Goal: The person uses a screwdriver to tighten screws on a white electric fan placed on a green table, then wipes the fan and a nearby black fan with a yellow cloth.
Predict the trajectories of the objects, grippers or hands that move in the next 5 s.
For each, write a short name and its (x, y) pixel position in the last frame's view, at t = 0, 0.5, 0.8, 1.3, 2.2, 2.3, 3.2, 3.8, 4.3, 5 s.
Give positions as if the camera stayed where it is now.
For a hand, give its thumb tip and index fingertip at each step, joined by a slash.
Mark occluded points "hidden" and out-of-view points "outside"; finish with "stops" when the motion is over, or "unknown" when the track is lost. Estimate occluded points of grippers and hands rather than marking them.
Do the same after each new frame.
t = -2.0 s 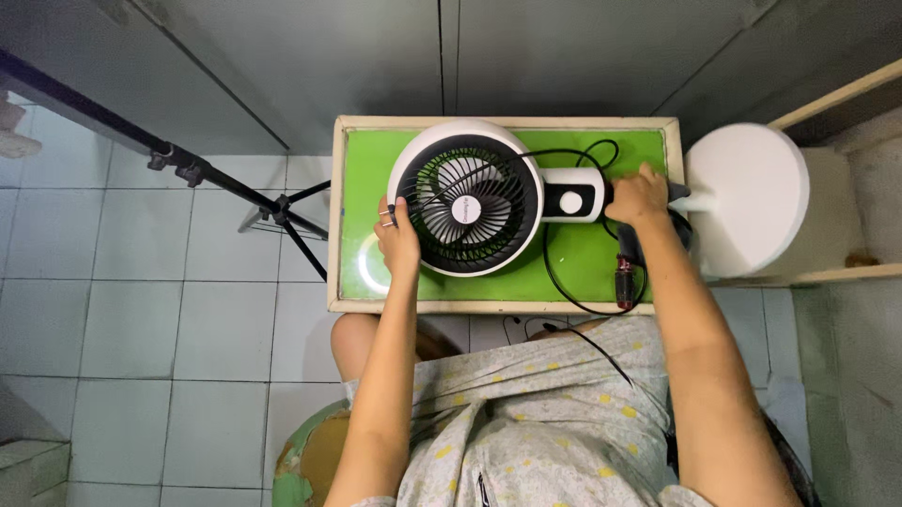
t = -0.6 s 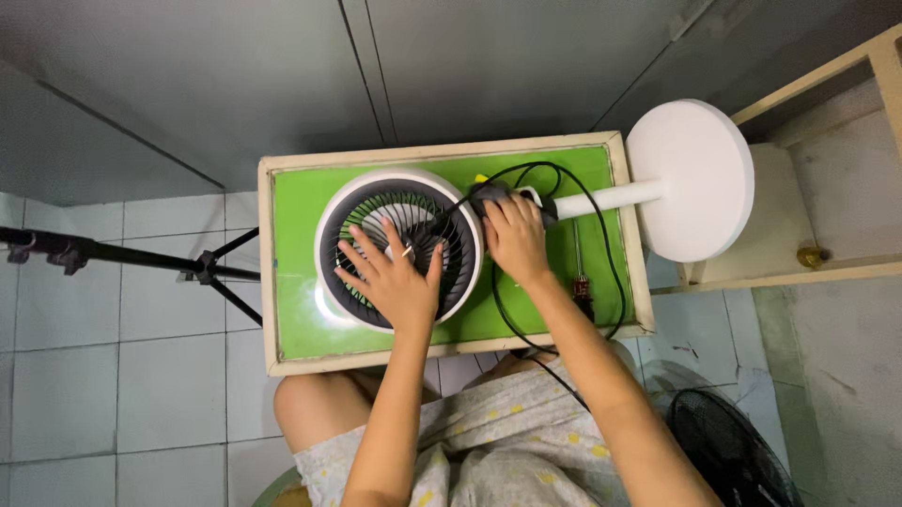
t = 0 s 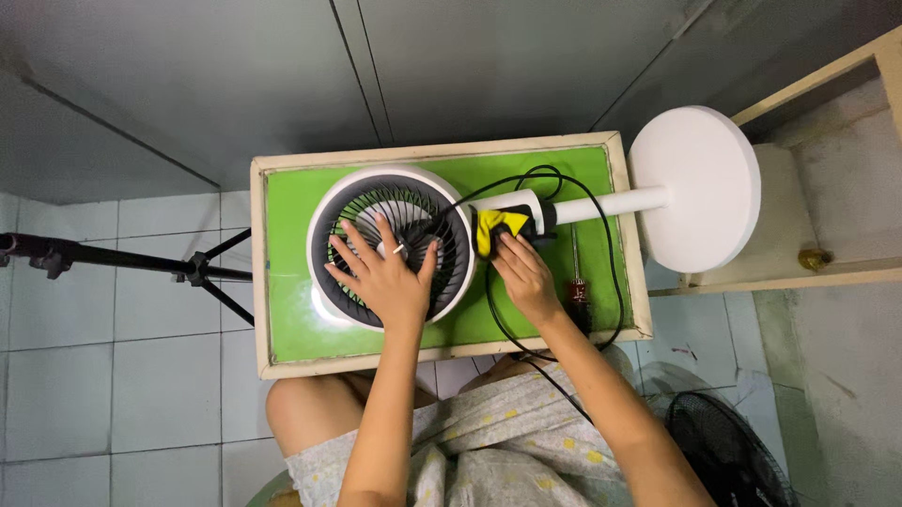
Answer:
white pedestal fan: (392, 249) (388, 251) (388, 253) (392, 254) (396, 253) (396, 254) (390, 254) (380, 258) (421, 276) (442, 282)
yellow and grey cloth: (500, 228) (509, 286) (509, 286) (509, 286) (509, 286) (509, 286) (509, 286) (409, 250) (530, 340) (577, 359)
red and black screwdriver: (576, 283) (576, 283) (576, 283) (576, 283) (576, 283) (576, 283) (576, 283) (576, 283) (576, 283) (606, 309)
left hand: (431, 242)/(377, 216) (427, 240)/(373, 214) (427, 241)/(373, 214) (430, 245)/(375, 218) (431, 247)/(377, 220) (431, 247)/(376, 220) (344, 263)/(314, 253) (338, 276)/(325, 270) (375, 294)/(360, 289) (397, 303)/(381, 300)
right hand: (502, 263)/(497, 255) (542, 248)/(560, 231) (501, 239)/(506, 209) (495, 234)/(517, 216) (496, 234)/(517, 218) (497, 233)/(517, 220) (523, 226)/(538, 217) (390, 273)/(376, 242) (559, 285)/(558, 282) (577, 295)/(591, 297)

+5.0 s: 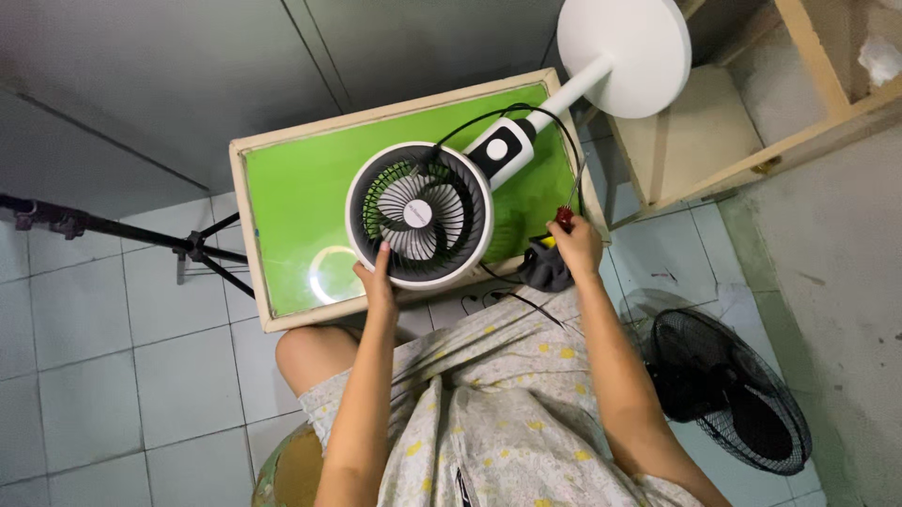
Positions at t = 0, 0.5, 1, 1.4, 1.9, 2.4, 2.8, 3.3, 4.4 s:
white pedestal fan: (419, 214) (427, 208) (434, 189) stops
yellow and grey cloth: (547, 263) (545, 248) (689, 342) (738, 419) (700, 427) (679, 390) (672, 370) (715, 394) (797, 455)
black Sekai fan: (724, 390) (724, 390) (724, 390) (724, 390) (712, 373) (696, 341) (683, 327) (735, 322) (820, 258)
red and black screwdriver: (567, 214) (574, 187) stops
left hand: (382, 247)/(370, 252) (432, 233)/(381, 222) (640, 266)/(645, 229) (676, 298)/(695, 273) (627, 299)/(637, 275) (617, 295)/(590, 281) (612, 284)/(585, 283) (607, 273)/(587, 287) (643, 185)/(642, 185)
right hand: (548, 221)/(562, 223) (557, 207)/(577, 206) (755, 307)/(754, 304) (837, 423)/(819, 438) (778, 416)/(745, 406) (747, 378)/(724, 375) (740, 355)/(724, 370) (787, 361)/(789, 383) outside

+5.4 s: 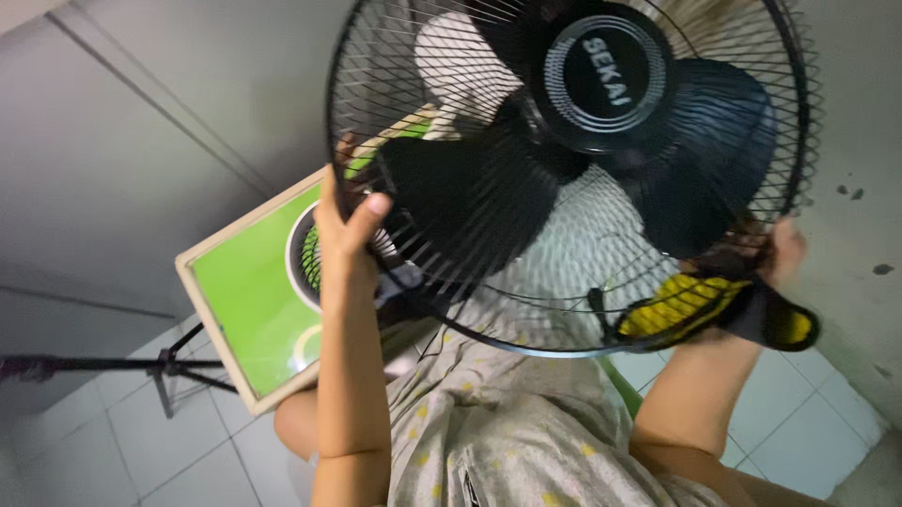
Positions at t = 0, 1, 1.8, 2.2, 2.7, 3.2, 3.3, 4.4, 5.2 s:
white pedestal fan: (338, 256) (338, 256) (338, 256) (338, 256) (338, 256) (372, 265) (371, 266) (466, 259) (489, 254)
yellow and grey cloth: (712, 310) (475, 303) (481, 283) (485, 287) (487, 298) (482, 309) (482, 308) (572, 286) (597, 260)
black Sekai fan: (581, 120) (270, 184) (296, 162) (305, 157) (300, 157) (299, 170) (297, 171) (308, 198) (325, 214)
left hand: (383, 201)/(352, 141) (158, 306)/(98, 256) (191, 221)/(120, 176) (192, 193)/(144, 159) (191, 190)/(148, 157) (170, 190)/(150, 169) (168, 194)/(153, 174) (179, 222)/(191, 210) (224, 269)/(203, 247)
right hand: (790, 228)/(752, 214) (474, 227)/(452, 220) (461, 212)/(438, 219) (458, 215)/(452, 244) (457, 220)/(455, 237) (431, 264)/(443, 228) (432, 263)/(443, 228) (526, 230)/(524, 222) (543, 215)/(539, 203)

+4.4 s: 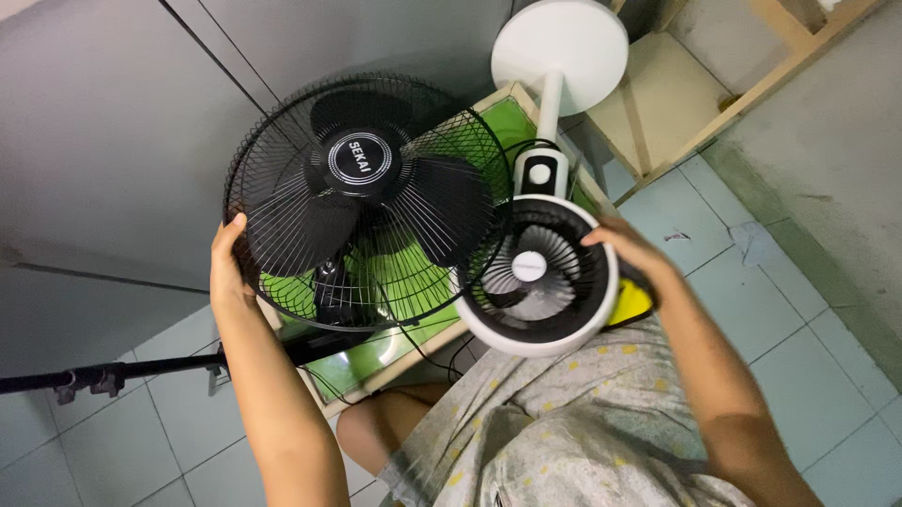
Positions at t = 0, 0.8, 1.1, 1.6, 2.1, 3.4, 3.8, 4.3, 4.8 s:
white pedestal fan: (533, 268) (558, 265) (547, 264) (556, 261) (568, 258) (547, 268) stops
yellow and grey cloth: (631, 299) (663, 274) (652, 259) (655, 289) (672, 283) (617, 221) (427, 218) (450, 199) (381, 197)
black Sekai fan: (364, 194) (382, 213) (387, 220) (355, 218) (354, 219) (354, 243) (365, 247) (361, 245) (357, 239)
left hand: (240, 216)/(247, 202) (283, 266)/(257, 241) (297, 284)/(267, 258) (253, 286)/(245, 261) (262, 272)/(200, 254) (435, 294)/(384, 250) (444, 310)/(403, 273) (436, 310)/(385, 278) (435, 306)/(391, 277)
right hand: (587, 239)/(580, 230) (609, 225)/(600, 211) (596, 225)/(599, 197) (614, 227)/(607, 215) (632, 216)/(618, 213) (663, 154)/(651, 153) (407, 271)/(389, 246) (437, 251)/(418, 228) (381, 248)/(352, 243)

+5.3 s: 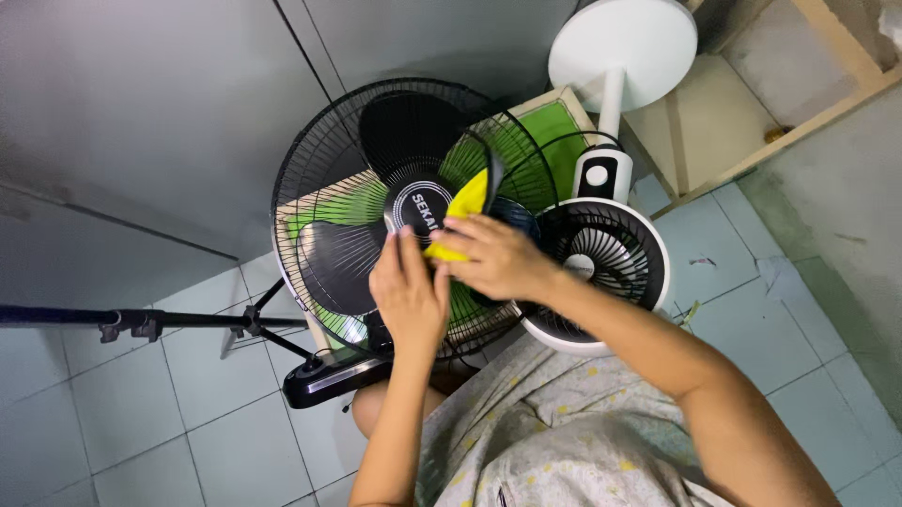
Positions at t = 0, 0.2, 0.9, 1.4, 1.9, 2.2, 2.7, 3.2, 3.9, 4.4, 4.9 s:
white pedestal fan: (584, 268) (584, 268) (584, 268) (584, 268) (584, 268) (584, 268) (584, 268) (572, 267) (559, 269) (590, 264) (587, 263)
yellow and grey cloth: (467, 208) (512, 150) (520, 159) (479, 151) (485, 201) (506, 184) (636, 232) (665, 284) (632, 293) (675, 283) (675, 281)
black Sekai fan: (414, 214) (419, 208) (419, 204) (422, 210) (423, 209) (434, 206) (421, 202) (414, 204) (401, 210) (385, 202) (375, 200)
left hand: (444, 265)/(401, 233) (469, 260)/(435, 218) (477, 257)/(441, 213) (480, 261)/(401, 227) (483, 274)/(447, 224) (498, 277)/(470, 223) (490, 254)/(467, 213) (489, 252)/(467, 212) (482, 246)/(454, 207) (468, 229)/(430, 189) (453, 206)/(405, 168)
right hand: (453, 271)/(436, 254) (496, 197)/(489, 175) (507, 190)/(512, 184) (468, 191)/(476, 185) (474, 279)/(463, 254) (487, 218)/(496, 212) (657, 231)/(673, 225) (659, 248)/(647, 247) (608, 290)/(632, 252) (653, 269)/(661, 234) (652, 265)/(662, 229)

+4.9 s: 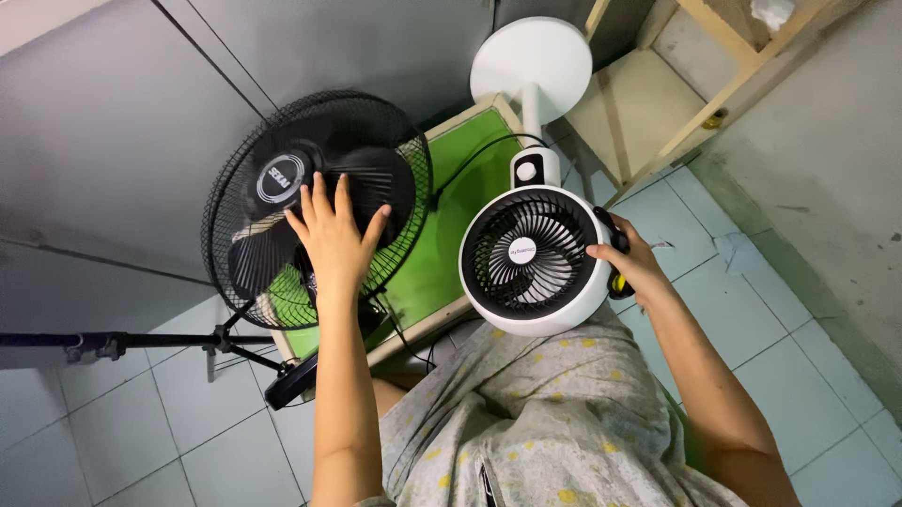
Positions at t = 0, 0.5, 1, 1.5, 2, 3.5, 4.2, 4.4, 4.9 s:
white pedestal fan: (528, 253) (527, 252) (527, 248) (532, 214) (512, 189) (624, 41) outside outside outside
yellow and grey cloth: (617, 263) (611, 262) (614, 249) (627, 210) (596, 174) hidden hidden hidden hidden
left hand: (387, 208)/(339, 177) (481, 265)/(467, 239) (479, 241)/(478, 231) (469, 221)/(477, 214) (453, 215)/(482, 220) (551, 132)/(607, 139) (516, 126)/(596, 123) (543, 101)/(627, 100) (563, 142)/(567, 130)
right hand: (591, 250)/(602, 215) (588, 248)/(601, 216) (585, 236)/(600, 206) (598, 185)/(604, 151) (593, 164)/(591, 129) (565, 127)/(569, 94) (566, 111)/(575, 70) (591, 59)/(603, 9) outside

